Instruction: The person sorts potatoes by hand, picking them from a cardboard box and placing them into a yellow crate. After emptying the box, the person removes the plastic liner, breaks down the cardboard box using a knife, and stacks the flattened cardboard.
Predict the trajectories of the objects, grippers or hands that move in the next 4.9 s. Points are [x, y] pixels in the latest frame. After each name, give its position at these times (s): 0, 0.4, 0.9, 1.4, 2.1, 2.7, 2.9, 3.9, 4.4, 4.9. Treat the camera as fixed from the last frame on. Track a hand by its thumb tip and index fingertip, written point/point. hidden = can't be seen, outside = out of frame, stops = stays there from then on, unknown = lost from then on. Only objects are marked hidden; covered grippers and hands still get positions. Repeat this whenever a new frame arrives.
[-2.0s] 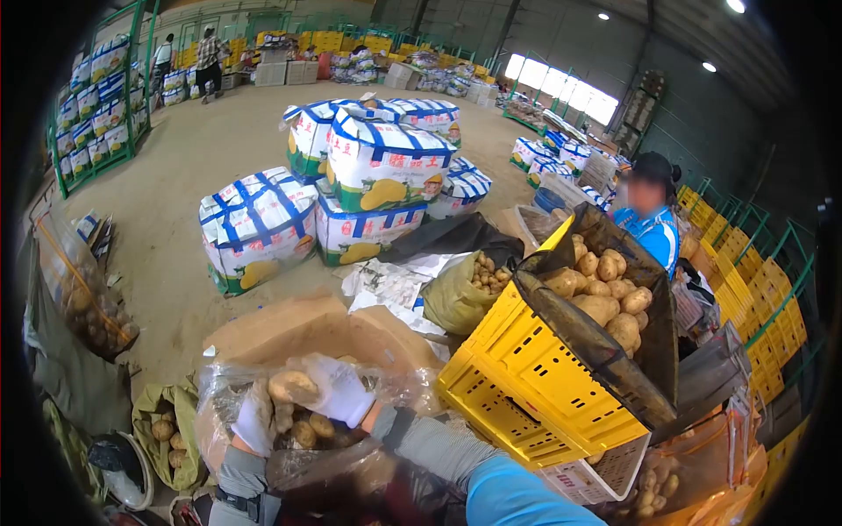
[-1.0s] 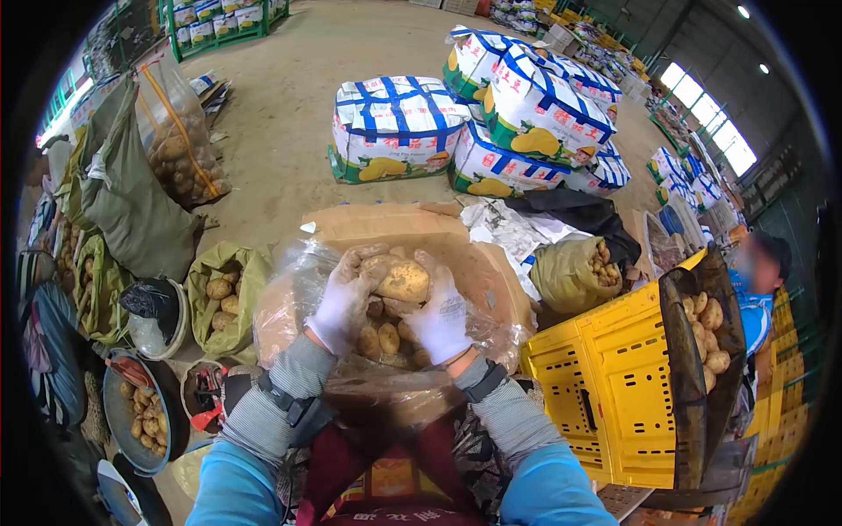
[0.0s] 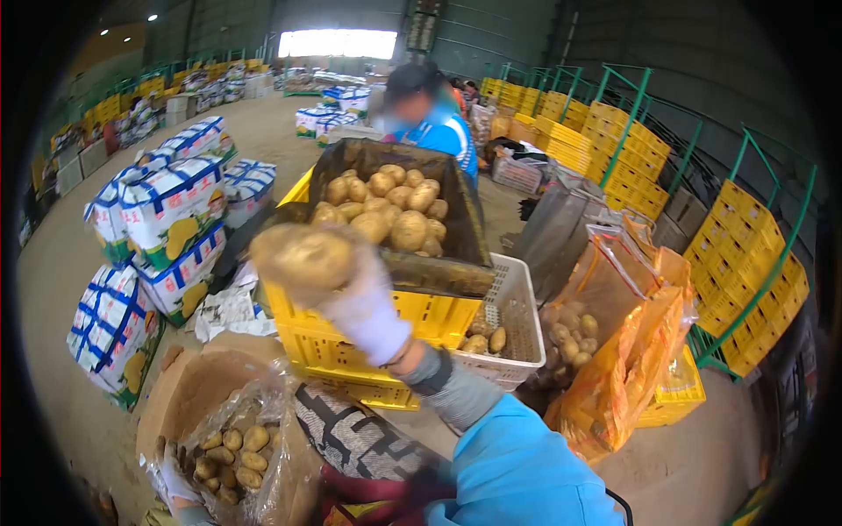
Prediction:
oval yellow potato: hidden hidden hidden hidden [185, 408] [179, 428] [169, 425] [172, 436] [227, 260] hidden
left hand: [168, 445]/[159, 437] [180, 455]/[175, 445] [153, 458]/[151, 448] [139, 456]/[140, 448] [179, 443]/[175, 427] [185, 442]/[168, 424] [161, 440]/[178, 430] [158, 442]/[178, 436] [149, 447]/[172, 436] [130, 464]/[147, 449]
right hand: [299, 297]/[330, 229] [620, 228]/[612, 222] [221, 434]/[231, 430] [280, 446]/[285, 439] [170, 393]/[178, 404] [169, 400]/[171, 401] [169, 427]/[160, 406] [173, 440]/[157, 412] [230, 257]/[204, 255] [195, 424]/[203, 431]

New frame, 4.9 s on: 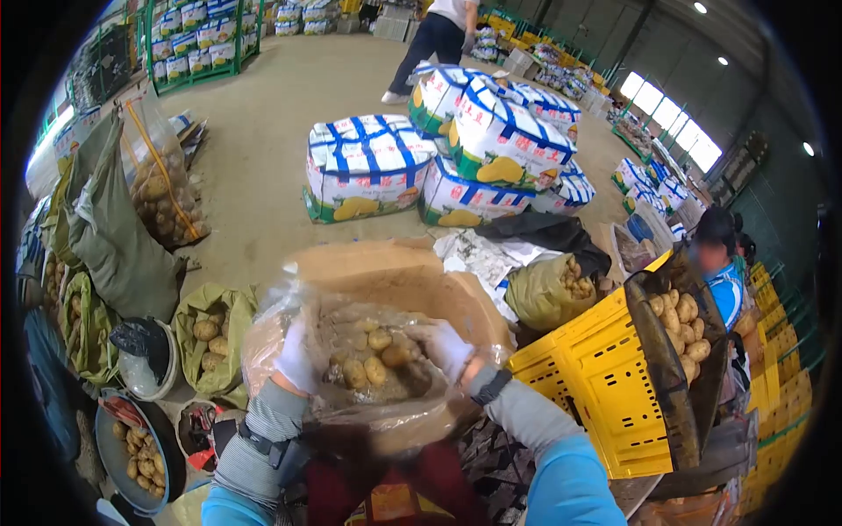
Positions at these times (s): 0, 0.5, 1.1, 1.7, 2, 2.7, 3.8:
oval yellow potato: hidden hidden [392, 328] [397, 326] [393, 329] [374, 331] [624, 348]
left hand: [311, 291]/[345, 300] [274, 279]/[313, 290] [345, 311]/[356, 309] [394, 338]/[389, 299] [397, 345]/[387, 303] [365, 312]/[380, 305] [348, 317]/[354, 301]
right hand: [410, 329]/[407, 339] [390, 358]/[390, 345] [388, 340]/[389, 300] [416, 302]/[405, 303] [413, 298]/[402, 299] [408, 308]/[397, 304] [665, 403]/[686, 357]

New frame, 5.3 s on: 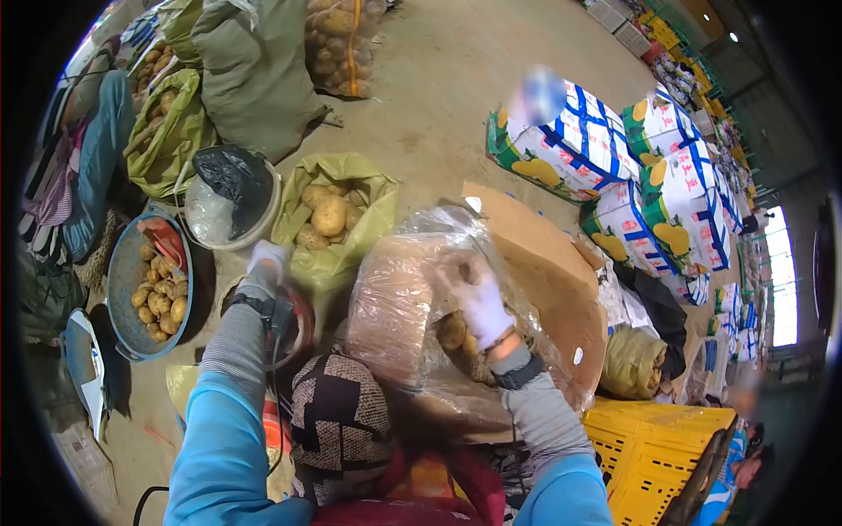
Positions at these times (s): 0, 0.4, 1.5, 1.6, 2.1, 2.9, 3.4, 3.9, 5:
oblong yellow potato: hidden hidden [601, 366] [600, 382] [594, 367] [574, 361] [582, 364] [584, 365] hidden
left hand: [288, 244]/[276, 251] [258, 254]/[258, 254] [594, 402]/[598, 356] [590, 409]/[592, 359] [593, 385]/[600, 341] [571, 343]/[565, 322] [579, 380]/[594, 338] [575, 375]/[590, 339] [493, 296]/[480, 244]
right hand: [440, 275]/[446, 261] [479, 323]/[478, 319] [633, 359]/[612, 344] [632, 380]/[619, 359] [604, 372]/[609, 345] [563, 387]/[603, 340] [560, 384]/[603, 341] [563, 385]/[601, 343] [523, 361]/[526, 365]

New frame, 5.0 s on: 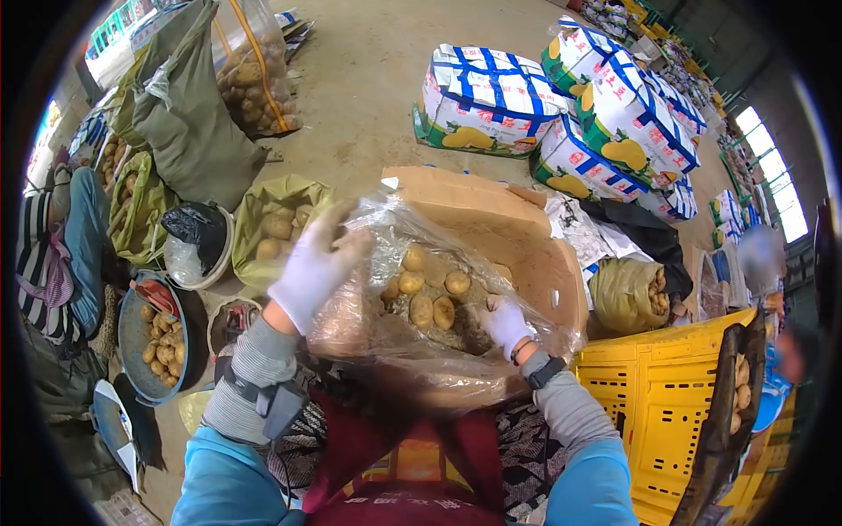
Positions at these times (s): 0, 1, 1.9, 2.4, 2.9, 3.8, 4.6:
round yellow potato: hidden [509, 273] [507, 282] [505, 279] [509, 281] [750, 326] hidden
left hand: [365, 238]/[350, 202] [502, 300]/[493, 246] [489, 312]/[520, 259] [492, 266]/[508, 258] [499, 264]/[512, 280] [482, 312]/[492, 290] [445, 259]/[455, 248]
right hand: [470, 310]/[480, 315] [534, 276]/[508, 266] [495, 283]/[514, 258] [509, 285]/[520, 251] [489, 291]/[509, 253] [748, 316]/[757, 283] [432, 309]/[436, 292]

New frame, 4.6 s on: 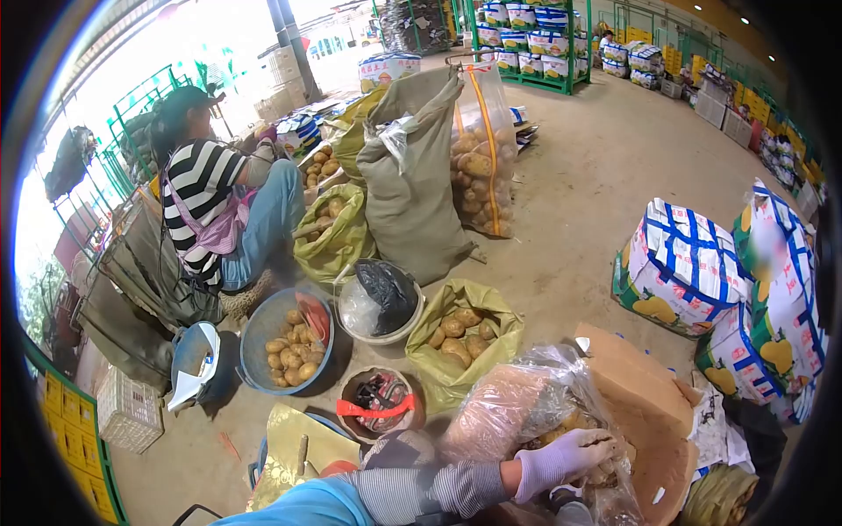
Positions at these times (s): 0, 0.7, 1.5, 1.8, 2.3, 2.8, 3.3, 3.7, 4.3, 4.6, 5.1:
smooth pale yellow potato: hidden [621, 484] [637, 474] [641, 477] [728, 505] hidden hidden hidden hidden hidden hidden
speckled oval potato: hidden hidden hidden hidden hidden hidden hidden [625, 449] [626, 458] [630, 460] [632, 466]
left hand: [607, 458]/[618, 448] [625, 479]/[627, 452] [633, 500]/[658, 455] [637, 485]/[649, 450] [625, 422]/[637, 417] [584, 395]/[604, 390] [594, 382]/[607, 385] [625, 455]/[634, 446] [633, 500]/[646, 459] [638, 502]/[657, 456] [628, 510]/[669, 474]
right hand: [554, 463]/[565, 450] [598, 499]/[644, 459] [652, 472]/[645, 465] [626, 493]/[660, 461] outside/[724, 497] [611, 459]/[605, 464] [566, 412]/[579, 407] [652, 465]/[658, 440] [660, 477]/[672, 464] [691, 470]/[679, 466] [687, 475]/[678, 465]

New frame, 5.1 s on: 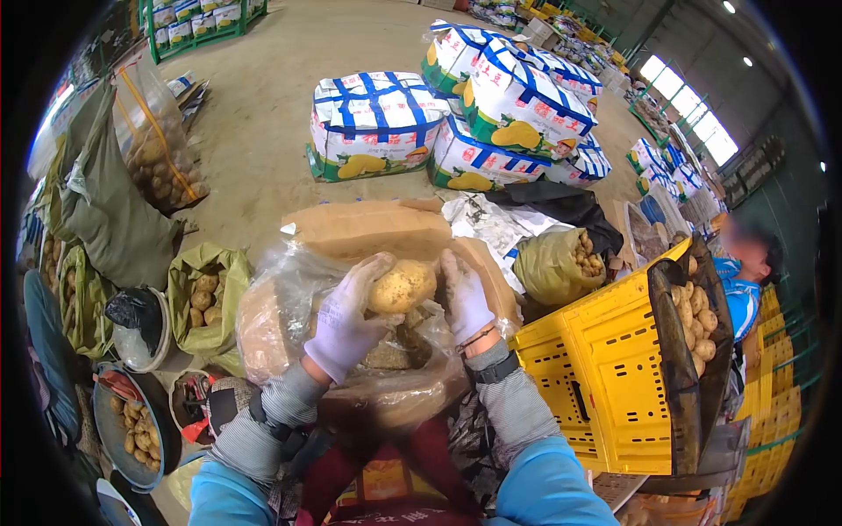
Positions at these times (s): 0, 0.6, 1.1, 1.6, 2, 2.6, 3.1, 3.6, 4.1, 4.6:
speckled oval potato: [401, 287] [435, 268] [694, 308] stops
dirty brown potato: hidden hidden hidden hidden hidden [408, 318] [393, 296] [393, 292] [397, 292] [398, 300]
left hand: [396, 316]/[390, 261] [358, 263]/[362, 254] [338, 266]/[347, 254] [262, 246]/[277, 237] [291, 249]/[302, 244] [400, 312]/[413, 305] [396, 324]/[386, 277] [391, 324]/[387, 280] [396, 325]/[394, 269] [400, 325]/[400, 273]
right hand: [442, 255]/[429, 255] [529, 247]/[491, 237] [560, 230]/[556, 237] [350, 308]/[355, 301] [356, 303]/[361, 297] [400, 342]/[416, 292] [383, 298]/[403, 268] [391, 292]/[411, 257] [404, 282]/[416, 257] [421, 272]/[410, 287]

